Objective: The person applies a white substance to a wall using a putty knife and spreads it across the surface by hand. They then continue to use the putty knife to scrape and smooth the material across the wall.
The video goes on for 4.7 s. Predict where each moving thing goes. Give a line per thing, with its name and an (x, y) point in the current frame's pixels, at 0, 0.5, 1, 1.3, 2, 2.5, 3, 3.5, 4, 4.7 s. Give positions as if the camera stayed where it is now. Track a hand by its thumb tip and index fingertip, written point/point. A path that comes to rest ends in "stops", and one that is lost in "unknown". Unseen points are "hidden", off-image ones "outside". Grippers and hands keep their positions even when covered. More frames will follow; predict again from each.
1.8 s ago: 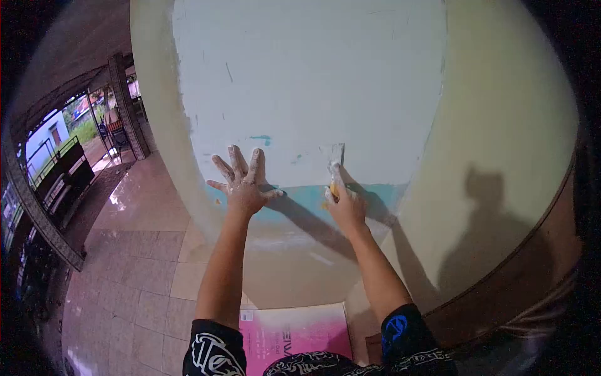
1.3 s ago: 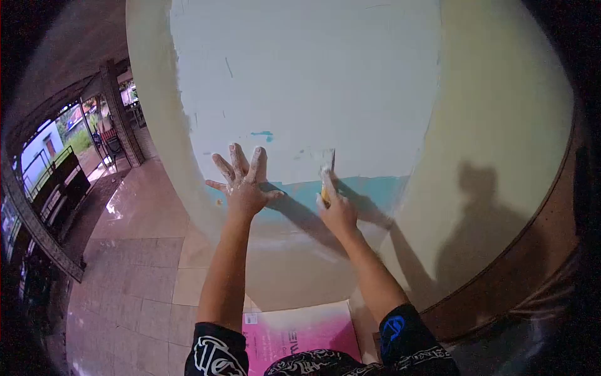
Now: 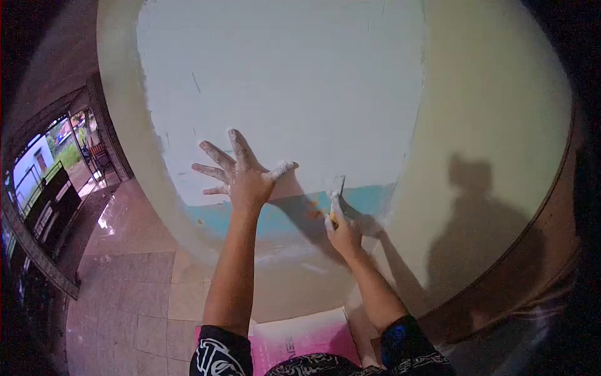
putty knife with yellow handle: (334, 197) (338, 195) (350, 173) (358, 193) (377, 185) (382, 191) (386, 181) (383, 164) (370, 184) (356, 174)
left hand: (293, 169)/(232, 129) (296, 170)/(230, 132) (304, 181)/(244, 141) (305, 181)/(244, 142) unknown
right hand: (328, 218)/(335, 194) (331, 215)/(338, 191) (343, 198)/(348, 188) (353, 208)/(357, 201) (371, 198)/(381, 175) (374, 204)/(385, 184) (376, 198)/(385, 181) (376, 190)/(385, 168) (363, 205)/(369, 189) (348, 201)/(357, 176)

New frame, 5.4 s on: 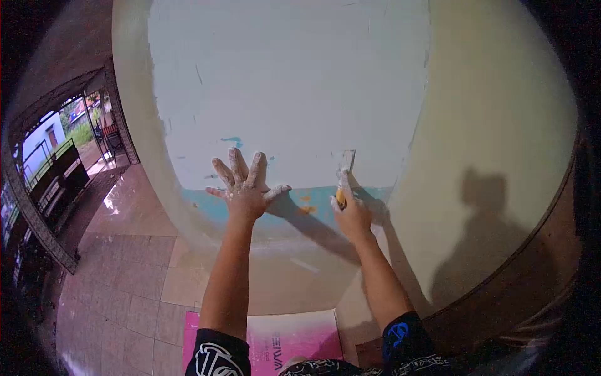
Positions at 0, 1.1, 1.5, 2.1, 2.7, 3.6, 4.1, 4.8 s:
putty knife with yellow handle: (344, 174) (314, 182) (308, 180) (310, 198) (330, 174) (350, 171) (355, 198) (376, 192)
left hand: (288, 192)/(255, 155) (264, 191)/(236, 161) unknown
right hand: (332, 199)/(340, 190) (306, 210)/(315, 182) (298, 208)/(307, 182) (301, 219)/(311, 192) (319, 203)/(329, 179) (343, 198)/(351, 186) (346, 211)/(356, 189) (364, 212)/(375, 195)

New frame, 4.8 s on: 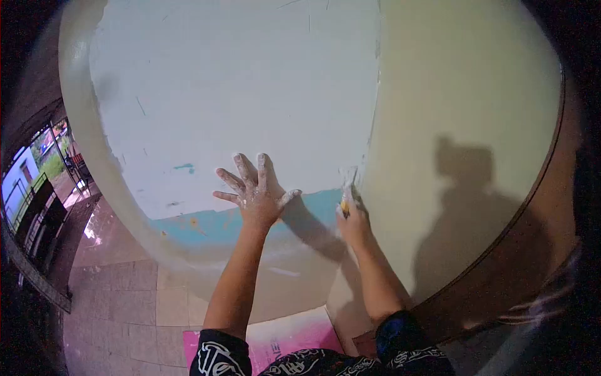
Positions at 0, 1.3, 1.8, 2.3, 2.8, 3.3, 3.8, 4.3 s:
putty knife with yellow handle: (347, 189) (228, 210) (180, 234) (176, 234) (180, 235) stops
left hand: (298, 195)/(259, 156) (233, 223)/(234, 213) (188, 249)/(177, 228) (183, 245)/(177, 229) (189, 249)/(181, 231) (188, 253)/(182, 233) stops
right hand: (337, 211)/(346, 193) (252, 240)/(239, 222) (198, 145)/(176, 127) (201, 143)/(181, 123) (201, 144)/(185, 126) (202, 144)/(185, 124) (203, 157)/(186, 130) (202, 155)/(186, 129)

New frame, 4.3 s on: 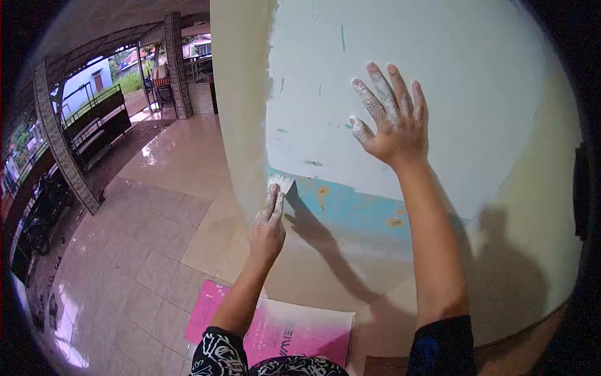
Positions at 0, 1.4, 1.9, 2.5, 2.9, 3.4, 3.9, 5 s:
putty knife with yellow handle: (277, 195) (257, 189) (262, 185) (261, 181) stops
left hand: (274, 215)/(280, 191) (256, 209)/(263, 187) (263, 206)/(268, 180) (262, 204)/(267, 176) (258, 201)/(265, 174) (260, 199)/(265, 173) (260, 202)/(265, 176) (261, 197)/(264, 173)
right hand: (357, 119)/(356, 83) (366, 125)/(369, 93) (365, 124)/(367, 92) (362, 128)/(364, 97) (361, 132)/(363, 101) (358, 140)/(362, 113) (360, 130)/(363, 101) (358, 138)/(362, 108)

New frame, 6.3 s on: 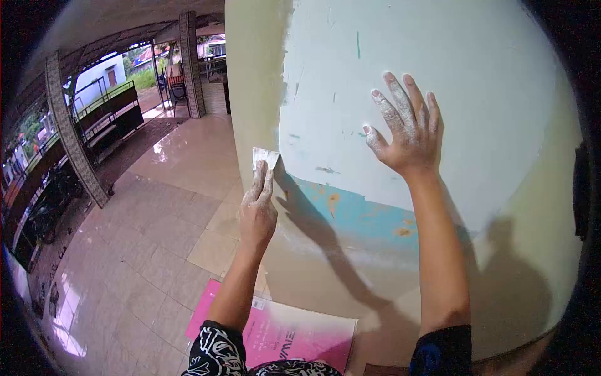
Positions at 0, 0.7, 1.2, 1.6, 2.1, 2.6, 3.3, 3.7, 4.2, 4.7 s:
putty knife with yellow handle: (264, 172) (264, 171) (264, 170) (263, 170) (264, 171) (264, 170) (262, 167) (263, 165) (264, 159) (271, 200)
left hand: (261, 194)/(271, 169) (262, 194)/(271, 168) (262, 193)/(269, 166) (263, 195)/(272, 169) (263, 194)/(269, 166) (263, 195)/(269, 168) (263, 193)/(270, 164) (260, 190)/(269, 161) (266, 183)/(270, 157) (270, 220)/(275, 197)
right hand: (374, 125)/(377, 95) (372, 124)/(377, 96) (372, 129)/(377, 102) (371, 133)/(376, 104) (373, 135)/(375, 105) (368, 144)/(375, 116) (367, 151)/(373, 125) (367, 158)/(371, 133) stops

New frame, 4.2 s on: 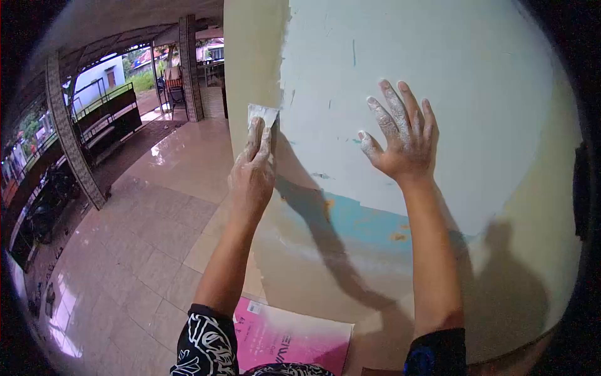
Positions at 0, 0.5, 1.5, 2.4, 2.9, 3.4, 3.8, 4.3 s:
putty knife with yellow handle: (261, 132) (268, 179) (291, 144) (288, 147) (291, 129) (293, 122) (301, 134) (309, 118)
left hand: (262, 158)/(267, 129) (266, 202)/(273, 175) (289, 170)/(298, 141) (288, 171)/(294, 139) (288, 161)/(299, 124) (291, 153)/(301, 118) (298, 162)/(308, 125) (309, 150)/(317, 111)
right hand: (371, 131)/(374, 101) (372, 128)/(374, 100) (369, 123)/(375, 95) (367, 116)/(373, 89) (369, 112)/(374, 85) (365, 110)/(371, 83) (384, 118)/(382, 81) (422, 110)/(423, 76)

